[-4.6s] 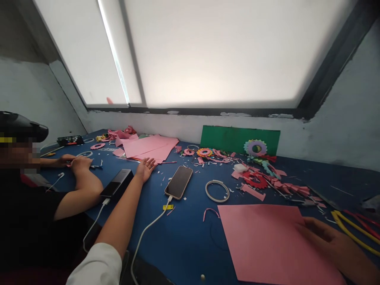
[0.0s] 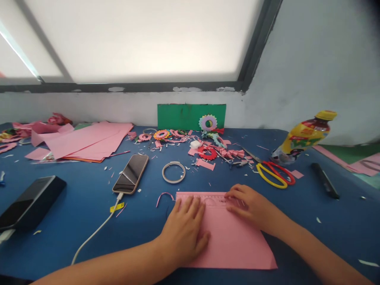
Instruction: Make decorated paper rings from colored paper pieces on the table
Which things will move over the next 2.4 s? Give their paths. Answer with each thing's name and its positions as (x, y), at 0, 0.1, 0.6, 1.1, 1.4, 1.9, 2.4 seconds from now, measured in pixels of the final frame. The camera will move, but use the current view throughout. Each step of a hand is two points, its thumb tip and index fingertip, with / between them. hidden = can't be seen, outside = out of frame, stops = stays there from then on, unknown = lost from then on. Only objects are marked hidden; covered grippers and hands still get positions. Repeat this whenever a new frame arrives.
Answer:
pink paper sheet: (221, 230) (221, 230) (221, 230) (227, 240) (210, 190) (274, 253) (278, 254)
clear plastic ruler: (210, 201) (210, 200) (211, 202) (236, 163) (263, 143) (216, 193) (216, 181)
left hand: (210, 232)/(206, 203) (211, 232)/(206, 203) (205, 223)/(202, 197) (195, 203)/(192, 201) (192, 202)/(194, 202) outside (261, 273)/(265, 245)
right hand: (229, 204)/(225, 200) (228, 204)/(224, 199) (230, 208)/(227, 198) (253, 185)/(251, 181) (272, 171)/(274, 158) (247, 211)/(235, 196) (245, 194)/(231, 186)

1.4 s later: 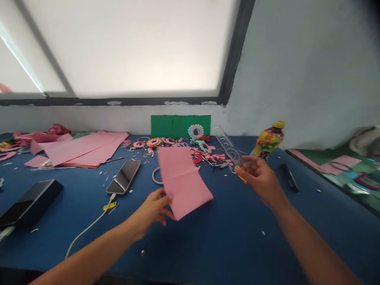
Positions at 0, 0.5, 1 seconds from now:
pink paper sheet: (182, 180) (229, 228) (232, 228)
clear plastic ruler: (229, 147) (197, 190) (198, 180)
left hand: (174, 196)/(177, 198) (264, 276)/(274, 283) (227, 252)/(233, 231)
right hand: (235, 168)/(239, 159) (219, 203)/(211, 192) (219, 189)/(209, 185)

